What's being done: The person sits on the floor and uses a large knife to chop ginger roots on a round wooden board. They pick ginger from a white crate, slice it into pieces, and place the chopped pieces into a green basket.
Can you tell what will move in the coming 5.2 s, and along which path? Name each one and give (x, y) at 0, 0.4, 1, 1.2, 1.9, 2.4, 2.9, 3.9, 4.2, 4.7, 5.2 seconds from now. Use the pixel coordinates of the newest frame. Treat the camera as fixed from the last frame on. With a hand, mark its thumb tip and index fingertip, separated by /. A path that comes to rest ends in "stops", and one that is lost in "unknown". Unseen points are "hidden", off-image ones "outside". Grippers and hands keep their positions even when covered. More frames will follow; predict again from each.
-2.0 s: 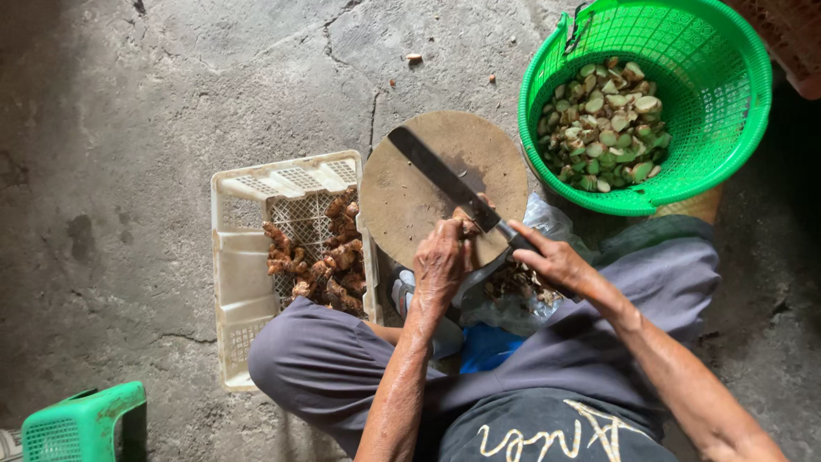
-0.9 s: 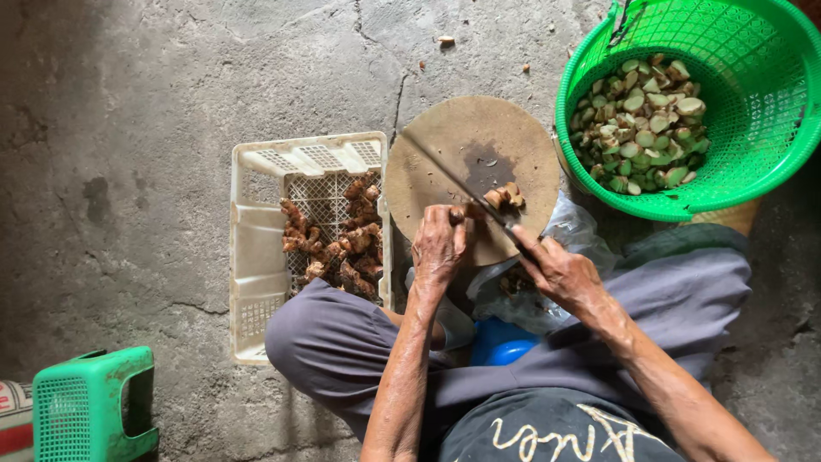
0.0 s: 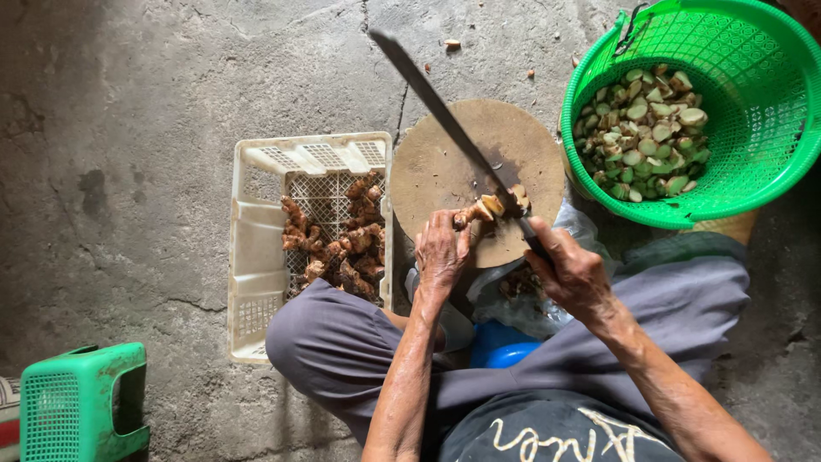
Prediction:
large knife with black handle: (475, 157) (478, 168) (479, 161) (478, 204) (481, 184) (482, 194) (469, 208) (489, 195) (496, 196) (473, 219) (493, 219)
left hand: (467, 228)/(458, 215) (472, 229)/(461, 214) (469, 228)/(452, 204) (470, 222)/(462, 211) (471, 222)/(465, 209) (470, 225)/(464, 215) (466, 231)/(461, 223) (483, 221)/(467, 206) (464, 227)/(456, 214) stops
right hand: (529, 259)/(533, 221) (534, 261)/(538, 221) (538, 258)/(542, 217) (525, 264)/(521, 227) (533, 263)/(535, 223) (526, 264)/(524, 225) (519, 272)/(514, 234) (539, 275)/(542, 234) (545, 281)/(548, 239) (512, 276)/(510, 237) (542, 287)/(540, 248)

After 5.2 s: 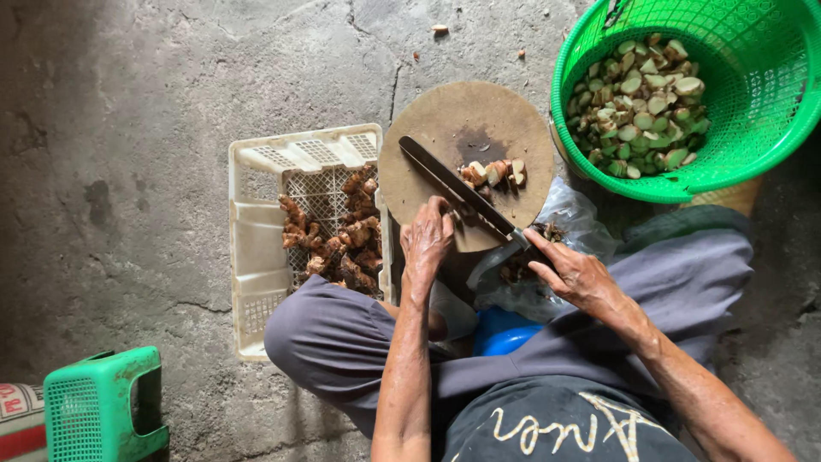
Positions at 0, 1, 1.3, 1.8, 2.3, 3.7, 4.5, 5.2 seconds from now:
large knife with black handle: (480, 205) (471, 196) (467, 189) (520, 182) (538, 257) (677, 196) (561, 212) (568, 166)
knobby ginger root: (449, 212) (471, 209) (469, 205) hidden hidden hidden hidden hidden
left hand: (447, 215)/(443, 204) (477, 226)/(465, 207) (481, 224)/(469, 207) (519, 252)/(513, 225) (488, 179)/(475, 164) (391, 187)/(380, 178) (538, 136)/(519, 118) (249, 285)/(260, 288)
right hand: (533, 270)/(529, 231) (521, 253)/(514, 218) (521, 252)/(513, 217) (568, 268)/(575, 229) (570, 314)/(569, 277) (706, 256)/(713, 223) (589, 282)/(598, 245) (599, 251)/(615, 222)

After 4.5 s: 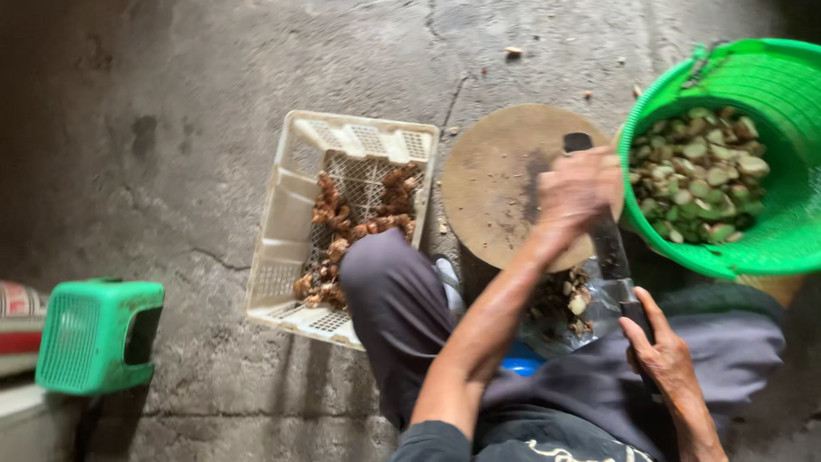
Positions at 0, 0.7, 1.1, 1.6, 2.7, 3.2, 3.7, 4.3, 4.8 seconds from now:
large knife with black handle: (611, 250) (627, 207) (623, 203) (631, 208) (609, 226) (595, 220) (535, 224) (557, 225) (522, 241)
branched ginger root: hidden (360, 295) (368, 292) (359, 279) (371, 208) (528, 239) (526, 249) (514, 254) (516, 259)
left hand: (617, 172)/(600, 149) (280, 246)/(288, 251) (379, 300)/(372, 302) (372, 294)/(375, 294) (364, 220)/(371, 217) (503, 253)/(509, 260) (501, 263)/(509, 272) (483, 254)/(485, 266) (483, 254)/(483, 267)
right hand: (624, 325)/(640, 291) (639, 297)/(661, 274) (634, 291)/(657, 266) (638, 294)/(662, 269) (616, 295)/(641, 262) (600, 304)/(626, 271) (559, 310)/(571, 275) (587, 318)/(602, 280) (554, 322)/(556, 283)

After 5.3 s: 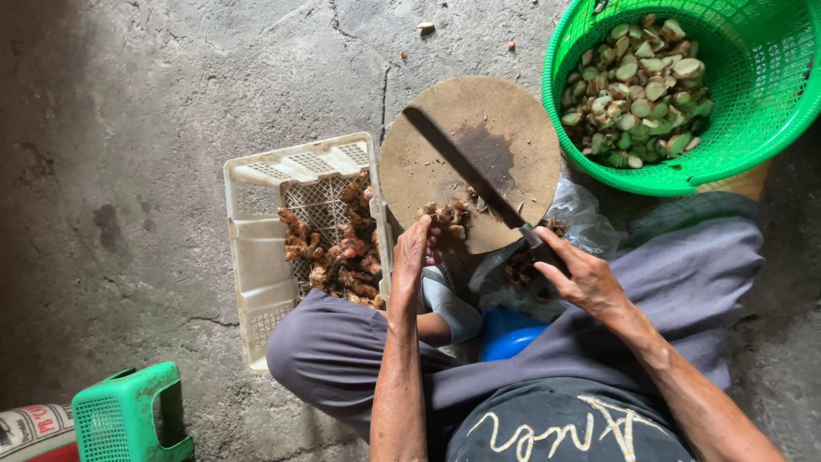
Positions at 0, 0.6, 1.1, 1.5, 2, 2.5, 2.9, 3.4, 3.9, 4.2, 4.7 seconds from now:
large knife with black handle: (488, 193) (595, 198) (557, 194) (555, 183) (544, 189) (540, 246) (525, 177) (495, 181) (533, 166) (541, 174) (503, 184)
branched ginger root: (445, 216) (437, 175) (437, 175) (437, 175) (437, 175) (467, 203) (477, 190) stops
left hand: (423, 221)/(437, 235) (490, 229)/(473, 200) (535, 256)/(543, 234) (499, 202)/(498, 171) (440, 203)/(436, 189) (454, 206)/(450, 202) (457, 184)/(443, 173) (472, 218)/(470, 190) (460, 201)/(459, 181) (469, 207)/(473, 209) (469, 207)/(471, 212)
right hand: (538, 268)/(540, 226) (624, 296)/(640, 248) (599, 283)/(614, 236) (600, 271)/(613, 227) (596, 278)/(605, 234) (589, 314)/(591, 275) (570, 269)/(585, 223) (540, 248)/(540, 208) (571, 248)/(581, 205) (581, 259)/(592, 215) (543, 253)/(546, 213)

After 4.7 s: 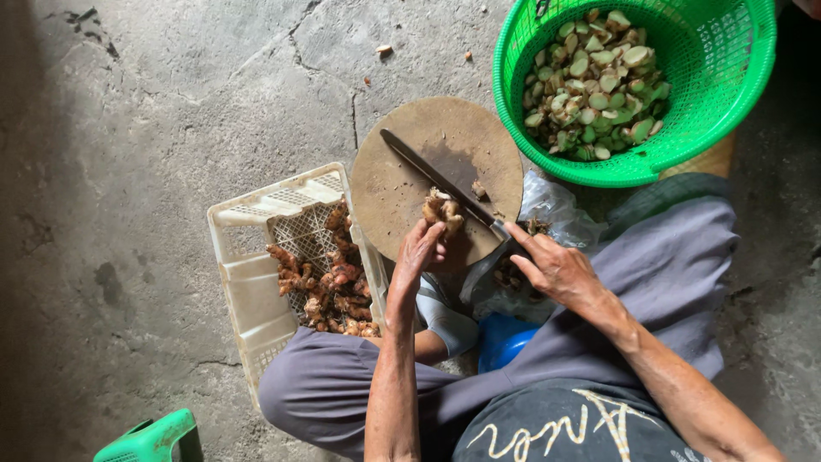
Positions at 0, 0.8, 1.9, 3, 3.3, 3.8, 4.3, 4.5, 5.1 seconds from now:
large knife with black handle: (464, 201) (592, 165) (454, 203) (439, 173) (442, 205) (434, 178) (435, 184) (439, 213) (443, 215)
branched ginger root: (443, 212) (492, 236) (435, 225) (434, 225) (435, 224) (440, 221) (435, 230) stops
left hand: (439, 226)/(444, 230) (488, 246)/(490, 224) (439, 239)/(428, 230) (440, 243)/(433, 236) (441, 242)/(432, 238) (425, 240)/(429, 227) (429, 247)/(431, 238) (431, 249)/(432, 232) (433, 243)/(432, 229)
right hand: (514, 264)/(510, 224) (619, 260)/(637, 212) (508, 266)/(504, 225) (504, 258)/(502, 216) (501, 264)/(492, 227) (505, 259)/(501, 220) (506, 264)/(501, 225) (496, 271)/(485, 235) (498, 272)/(489, 236)

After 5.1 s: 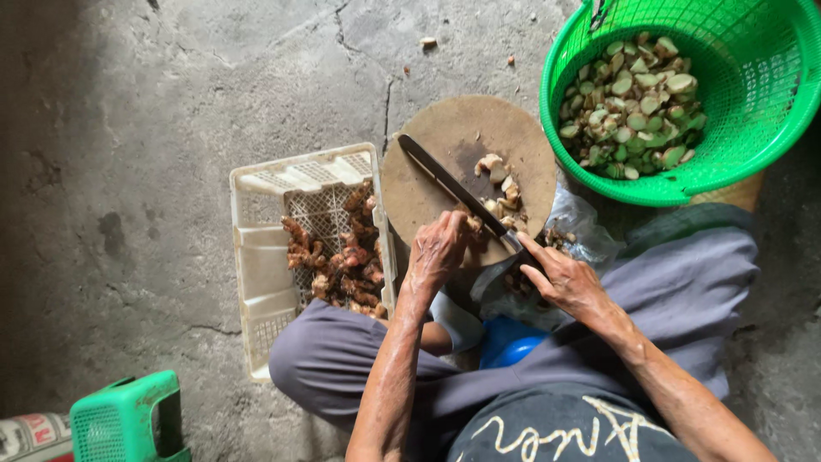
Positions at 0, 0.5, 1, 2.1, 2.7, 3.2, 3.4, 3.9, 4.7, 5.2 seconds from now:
large knife with black handle: (476, 207) (461, 178) (466, 185) (463, 212) (448, 186) (470, 188) (456, 174) (452, 171) (464, 200) (454, 200)
branched ginger root: (470, 222) (467, 216) (470, 215) (460, 225) (458, 212) (467, 213) (467, 209) (462, 215) stops
left hand: (462, 233)/(463, 219) (466, 235)/(447, 222) (468, 233)/(458, 220) (461, 239)/(451, 232) (455, 222)/(446, 224) (466, 229)/(454, 224) (464, 226)/(454, 221) (461, 229)/(452, 219) (462, 225)/(453, 217) (460, 221)/(451, 213)
right hand: (523, 272)/(520, 234) (516, 259)/(515, 221) (521, 262)/(521, 222) (522, 271)/(509, 238) (518, 270)/(516, 232) (523, 260)/(520, 221) (520, 261)/(517, 225) (520, 260)/(519, 221) (517, 264)/(509, 225) (511, 260)/(503, 225)

